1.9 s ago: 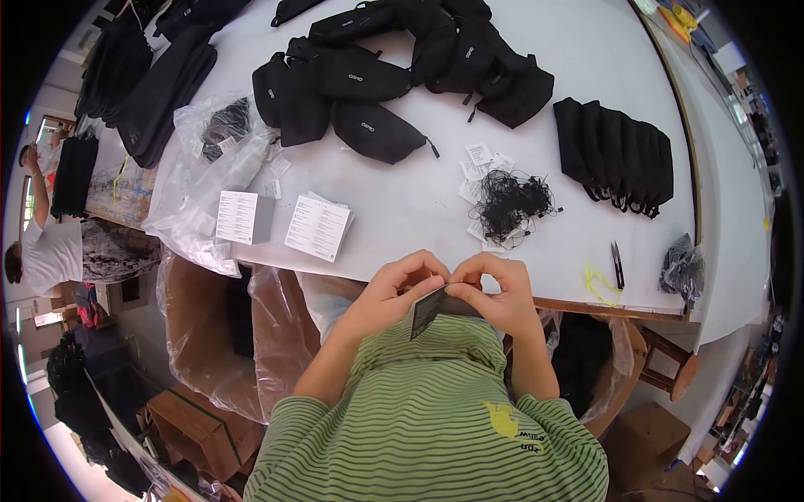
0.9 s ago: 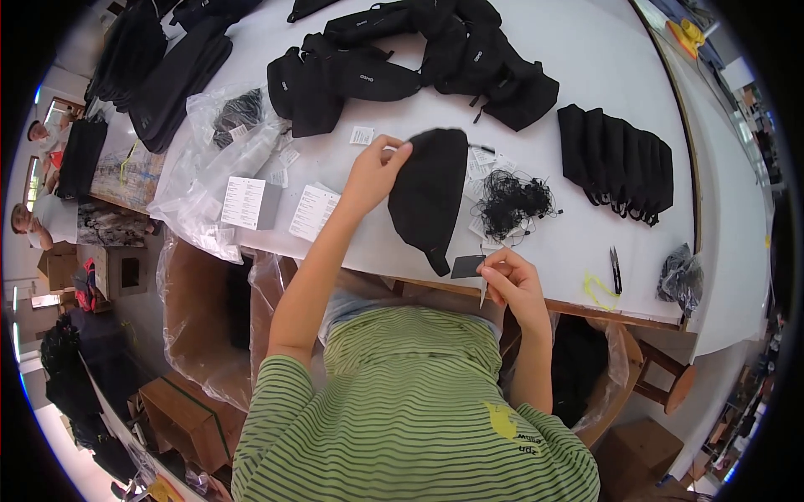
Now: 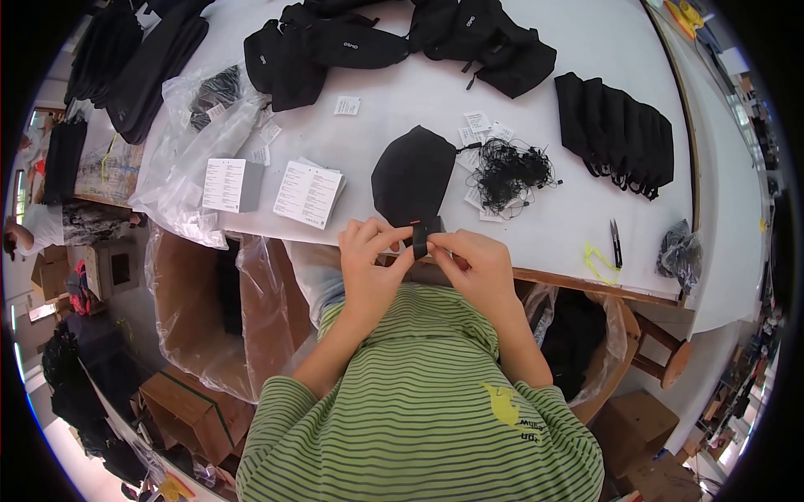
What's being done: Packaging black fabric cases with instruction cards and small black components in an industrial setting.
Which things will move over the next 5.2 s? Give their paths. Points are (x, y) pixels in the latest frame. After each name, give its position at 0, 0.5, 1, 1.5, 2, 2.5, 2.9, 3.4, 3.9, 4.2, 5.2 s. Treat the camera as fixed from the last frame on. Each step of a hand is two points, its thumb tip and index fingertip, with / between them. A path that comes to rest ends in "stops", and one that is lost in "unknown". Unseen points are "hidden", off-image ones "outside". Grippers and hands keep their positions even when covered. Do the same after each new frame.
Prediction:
black zippered fabric pouch: (413, 178) (414, 187) (413, 191) (413, 191) (430, 211) (421, 200) (406, 203) (405, 200) (409, 197) (426, 211) (409, 204)
black hang tag card: (461, 245) (457, 249) (449, 240) (445, 245) (488, 236) (511, 220) (480, 218) (489, 246) (544, 267) (581, 222) hidden
left hand: (413, 249)/(410, 238) (415, 253)/(415, 247) (442, 265)/(441, 260) (441, 268)/(435, 265) (431, 208)/(459, 199) (397, 209)/(409, 195) (379, 214)/(396, 199) (382, 213)/(390, 197) (392, 209)/(395, 195) (413, 225)/(411, 210) (412, 236)/(413, 219)
right hand: (436, 248)/(436, 241) (486, 245)/(487, 236) (462, 246)/(463, 255) (451, 253)/(460, 261) (494, 249)/(503, 260) (526, 245)/(531, 245) (484, 251)/(498, 213) (503, 236)/(511, 235) (532, 275)/(546, 253) (585, 223)/(574, 226) (421, 227)/(440, 221)

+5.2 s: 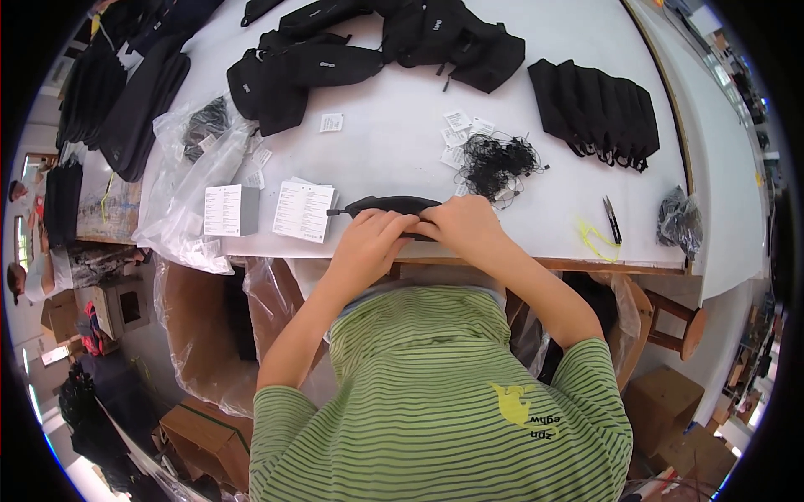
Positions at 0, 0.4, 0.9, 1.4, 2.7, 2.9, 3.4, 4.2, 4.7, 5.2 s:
black zippered fabric pouch: (400, 210) (399, 218) (402, 214) (401, 219) (424, 237) (427, 247) (437, 247) (417, 265) (394, 236) (388, 234)
small white desiccant packet: (332, 122) (332, 122) (342, 138) (333, 143) hidden hidden hidden hidden hidden hidden
left hand: (407, 240)/(405, 224) (337, 115)/(340, 101) (340, 138)/(327, 129) (343, 154)/(333, 142) (426, 233)/(425, 212) (434, 243)/(434, 221) (442, 233)/(447, 223) (425, 199)/(437, 196) (391, 158)/(407, 167) (381, 156)/(397, 165)
right hand: (415, 231)/(432, 223) (433, 237)/(444, 226) (435, 229)/(446, 220) (432, 237)/(442, 226) (461, 201)/(453, 183) (456, 190)/(455, 170) (469, 184)/(480, 183) (449, 211)/(453, 204) (417, 304)/(417, 295) (421, 297)/(422, 283)

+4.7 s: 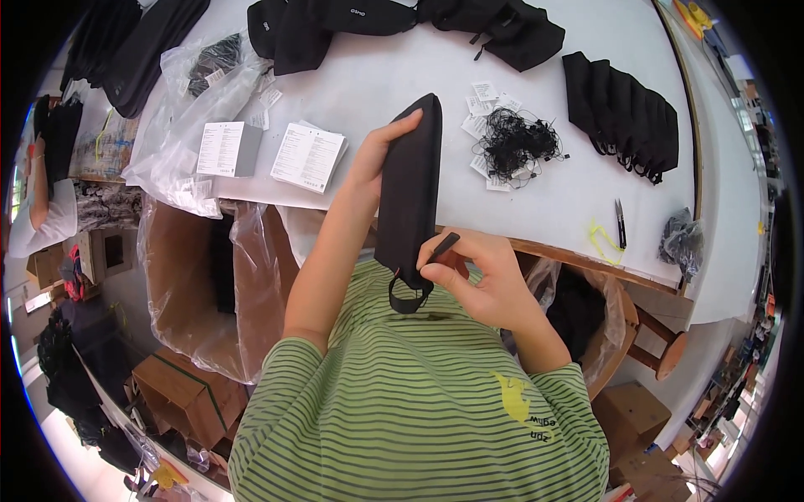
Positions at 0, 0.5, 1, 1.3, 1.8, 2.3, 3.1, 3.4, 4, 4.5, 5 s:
black zippered fabric pouch: (410, 191) (403, 189) (396, 187) (389, 181) (401, 186) (402, 188) (473, 200) (508, 189) (710, 151) (668, 145) (678, 147)
left hand: (414, 112)/(428, 125) (404, 108)/(419, 121) (384, 105)/(401, 117) (372, 101)/(390, 109) (395, 104)/(411, 114) (398, 106)/(412, 114) (400, 177)/(423, 178) (454, 188)/(433, 149) (281, 145)/(260, 125) (289, 165)/(260, 145) (288, 153)/(273, 154)
right hand: (425, 269)/(425, 259) (429, 262)/(432, 247) (426, 278)/(443, 260) (436, 299)/(443, 281) (439, 261)/(442, 247) (435, 265)/(440, 252) (492, 242)/(519, 209) (533, 225)/(544, 201) (706, 173)/(701, 173) (670, 160)/(666, 163) (593, 140)/(595, 140)

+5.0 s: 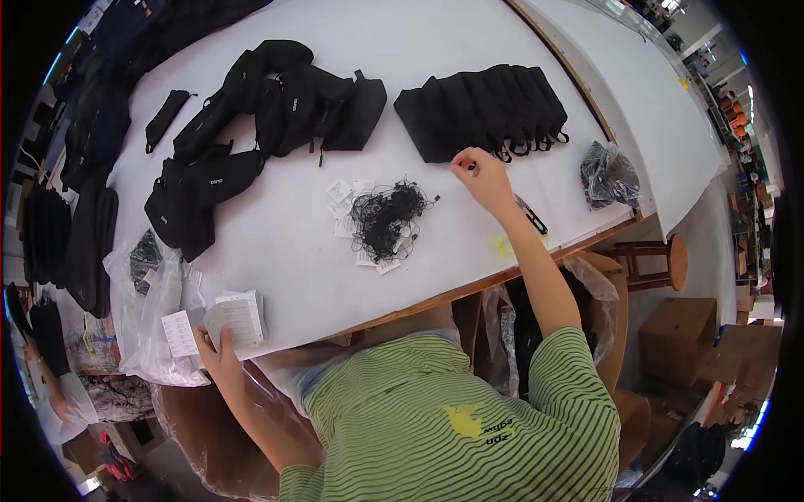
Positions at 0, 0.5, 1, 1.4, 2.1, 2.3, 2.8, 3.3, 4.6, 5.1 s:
black zippered fabric pouch: (222, 177) (222, 177) (222, 177) (222, 177) (222, 177) (222, 177) (222, 177) (222, 177) (236, 202) (306, 281)
black hang tag card: (221, 323) (237, 342) (254, 334) (277, 339) (313, 324) (321, 325) (323, 336) (327, 337) (369, 318) (353, 323)
thin black tag string: hidden (398, 166) (403, 164) (397, 184) (443, 225) (438, 229) (355, 317) (361, 317) (367, 304) (364, 312)
left hand: (224, 324)/(216, 328) (251, 341)/(224, 329) (273, 335)/(247, 315) (294, 339)/(272, 319) (332, 329)/(318, 311) (333, 324)/(316, 302) (332, 328)/(321, 316) (335, 332)/(325, 319) (221, 231)/(209, 226) (339, 325)/(339, 315)
right hand: (457, 162)/(460, 161) (404, 161)/(407, 161) (410, 150)/(414, 151) (409, 172)/(414, 172) (445, 232)/(452, 225) (438, 238)/(444, 235) (351, 320)/(351, 310) (350, 319)/(351, 308) (375, 319)/(382, 318) (354, 320)/(357, 315)

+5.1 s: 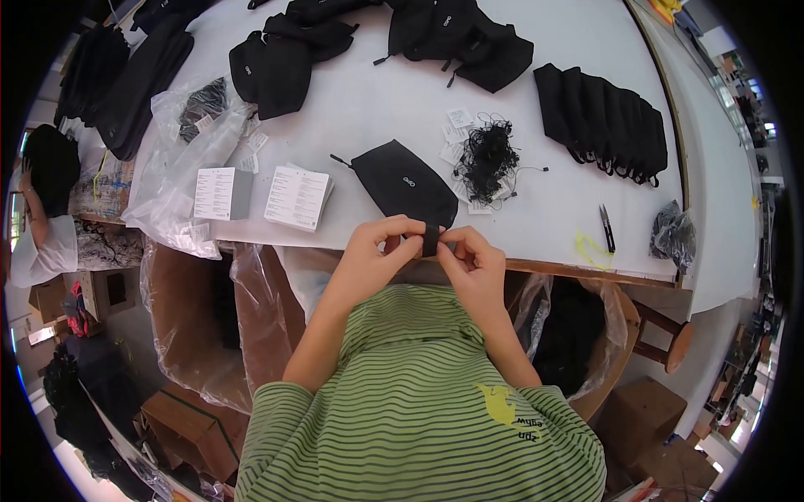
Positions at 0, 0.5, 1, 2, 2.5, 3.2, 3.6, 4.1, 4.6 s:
black zippered fabric pouch: (406, 184) (404, 191) (406, 196) (406, 196) (406, 209) (440, 229) (435, 231) (437, 237) (429, 239)
black hang tag card: (439, 248) (425, 246) (449, 252) (448, 256) (459, 305) (480, 304) hidden hidden hidden
thin black tag string: (456, 242) (456, 250) (455, 253) (445, 260) hidden hidden hidden hidden hidden
left hand: (425, 244)/(426, 234) (400, 233)/(398, 230) (429, 258)/(429, 250) (438, 268)/(433, 260) (455, 327)/(454, 317) (412, 249)/(424, 236) (409, 243)/(414, 229) (408, 245)/(413, 232) (398, 247)/(405, 233)
right hand: (437, 246)/(442, 242) (464, 244)/(471, 239) (476, 247)/(478, 243) (452, 253)/(454, 259) (403, 249)/(413, 213) (460, 243)/(451, 227) (453, 239)/(444, 226) (451, 245)/(439, 231) (444, 243)/(431, 231)

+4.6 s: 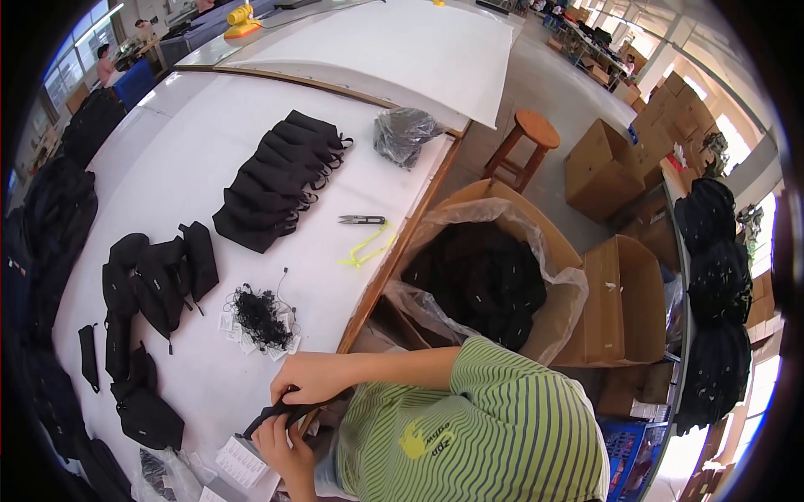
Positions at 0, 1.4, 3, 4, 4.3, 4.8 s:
black zippered fabric pouch: (284, 410) (278, 415) (268, 418) (280, 422) (277, 422) (271, 418)
black hang tag card: hidden (365, 326) (266, 405) (289, 315) (282, 325) (279, 406)
thin black tag string: hidden (338, 349) hidden (313, 336) (309, 344) hidden
right hand: (290, 401)/(282, 404) (371, 344)/(349, 327) (274, 399)/(272, 391) (289, 315)/(312, 309) (285, 326)/(312, 319) (283, 400)/(280, 393)

